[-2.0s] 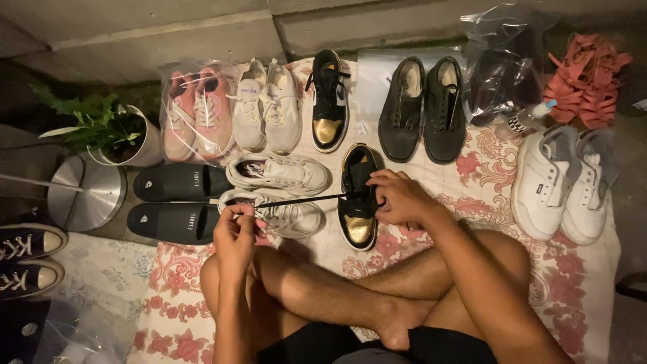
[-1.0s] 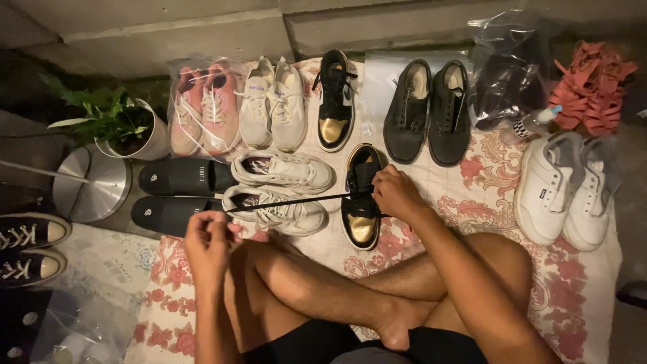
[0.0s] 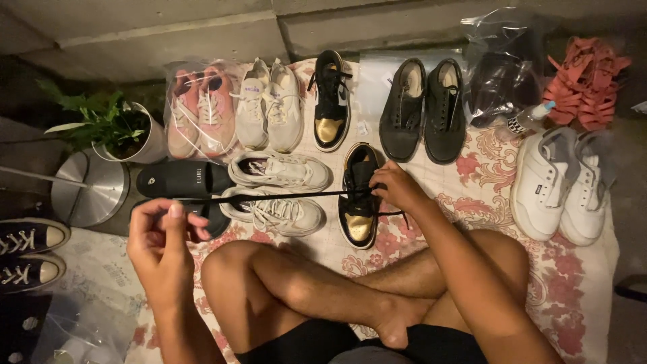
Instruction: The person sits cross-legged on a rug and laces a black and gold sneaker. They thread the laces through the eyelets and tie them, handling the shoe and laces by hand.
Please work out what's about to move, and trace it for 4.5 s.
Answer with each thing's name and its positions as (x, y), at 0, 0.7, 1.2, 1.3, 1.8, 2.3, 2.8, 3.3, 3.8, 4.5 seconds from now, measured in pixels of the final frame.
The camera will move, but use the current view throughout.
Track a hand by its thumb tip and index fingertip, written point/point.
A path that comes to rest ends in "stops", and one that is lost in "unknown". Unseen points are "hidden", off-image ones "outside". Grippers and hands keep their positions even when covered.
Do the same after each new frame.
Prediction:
black shoelace: (288, 196) (332, 230) (311, 207) (311, 206) (302, 207) (323, 202) (312, 211) (313, 214) (313, 214) (369, 203)
left hand: (175, 210)/(175, 208) (294, 258)/(297, 255) (232, 231)/(232, 223) (229, 230)/(229, 222) (208, 228)/(207, 222) (283, 217)/(274, 217) (361, 195)/(353, 188) (354, 208)/(348, 185) (352, 200)/(345, 185) (348, 197)/(344, 195)
right hand: (377, 195)/(372, 188) (363, 174)/(363, 165) (373, 177)/(368, 171) (373, 178)/(367, 171) (369, 180)/(364, 173) (363, 174)/(363, 170) (364, 174)/(364, 169) (364, 175)/(364, 170) (368, 177)/(367, 165) (374, 204)/(377, 209)

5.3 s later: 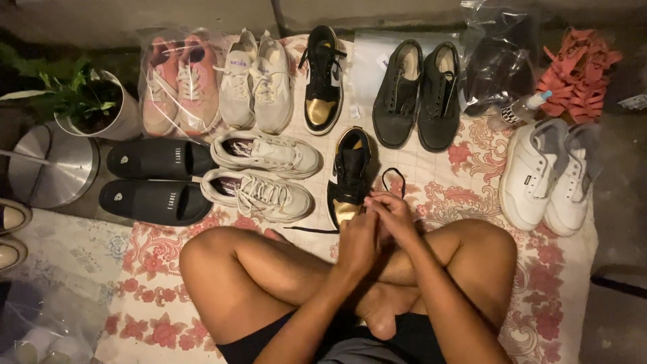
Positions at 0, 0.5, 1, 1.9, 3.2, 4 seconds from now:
black shoelace: (370, 197) (391, 183) (401, 176) (345, 197) (355, 207) (368, 189)
left hand: (379, 226)/(376, 223) (362, 192)/(347, 194) (332, 196)/(335, 205) (307, 204)/(308, 223) (298, 208)/(302, 217) (336, 206)/(340, 209)
right hand: (369, 200)/(367, 204) (420, 186)/(418, 194) (445, 176)/(448, 184) (361, 203)/(360, 195) (386, 221)/(387, 212) (350, 212)/(347, 196)

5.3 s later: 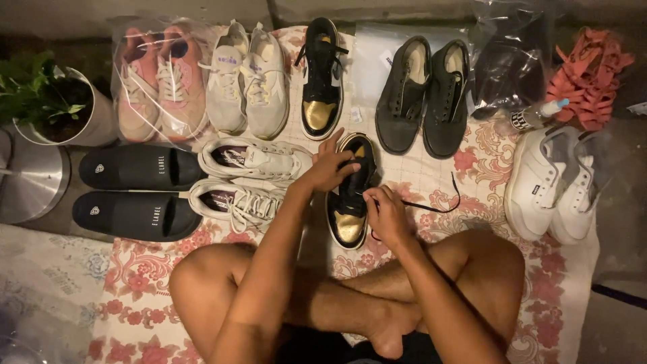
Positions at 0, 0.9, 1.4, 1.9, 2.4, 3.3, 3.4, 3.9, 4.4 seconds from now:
black shoelace: (379, 196) (378, 197) (379, 196) (377, 192) (378, 188) (396, 195) (396, 195) (381, 190) (358, 191)
left hand: (361, 166)/(354, 162) (360, 166)/(356, 166) (359, 167)/(355, 166) (359, 167)/(355, 165) (355, 164)/(353, 156) (367, 165)/(362, 164) (366, 165)/(362, 162) (365, 164)/(362, 160) (340, 192)/(334, 181)
right hand: (366, 197)/(366, 196) (365, 195)/(364, 195) (366, 195)/(365, 195) (357, 194)/(357, 193) (347, 190)/(353, 188) (351, 187)/(356, 189) (351, 187)/(358, 187) (328, 193)/(329, 193) (371, 193)/(375, 190)

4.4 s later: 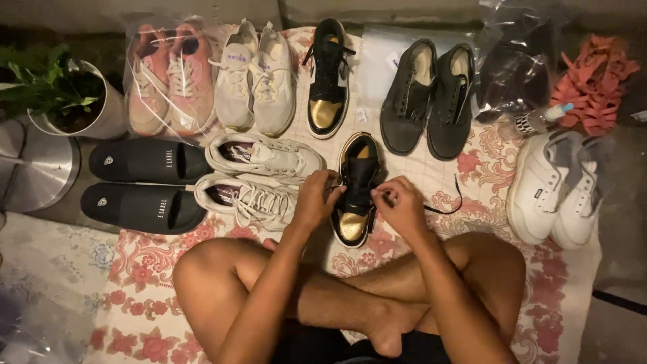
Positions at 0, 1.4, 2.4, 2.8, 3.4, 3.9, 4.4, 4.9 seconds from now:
black shoelace: (362, 190) (339, 187) (311, 190) (301, 196) (304, 195) (316, 183) (325, 176) (324, 186)
left hand: (344, 190)/(339, 180) (279, 188)/(285, 175) (167, 166)/(177, 159) (165, 168)/(179, 162) (156, 168)/(167, 164) (213, 173)/(190, 139) (350, 182)/(341, 190) (334, 187)/(335, 194)
right hand: (375, 192)/(379, 189) (371, 203)/(372, 200) (372, 189)/(363, 184) (350, 181)/(342, 170) (363, 174)/(362, 166) (361, 175)/(359, 170) (360, 172)/(358, 169) (360, 169)/(359, 165)

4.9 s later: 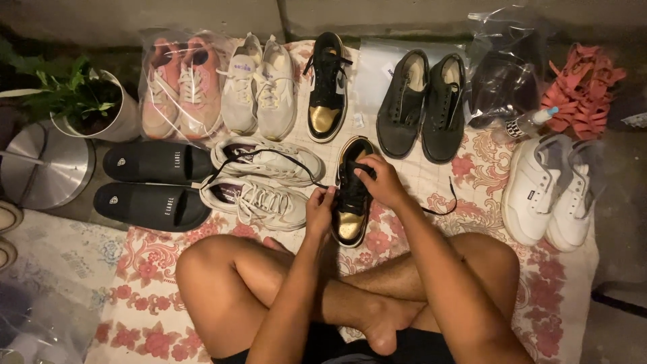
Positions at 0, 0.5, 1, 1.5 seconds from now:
black shoelace: (323, 186) (327, 184) (330, 184) (336, 193)
right hand: (357, 169)/(356, 166) (342, 192)/(341, 184) (346, 207)/(350, 203) (353, 215)/(356, 214)

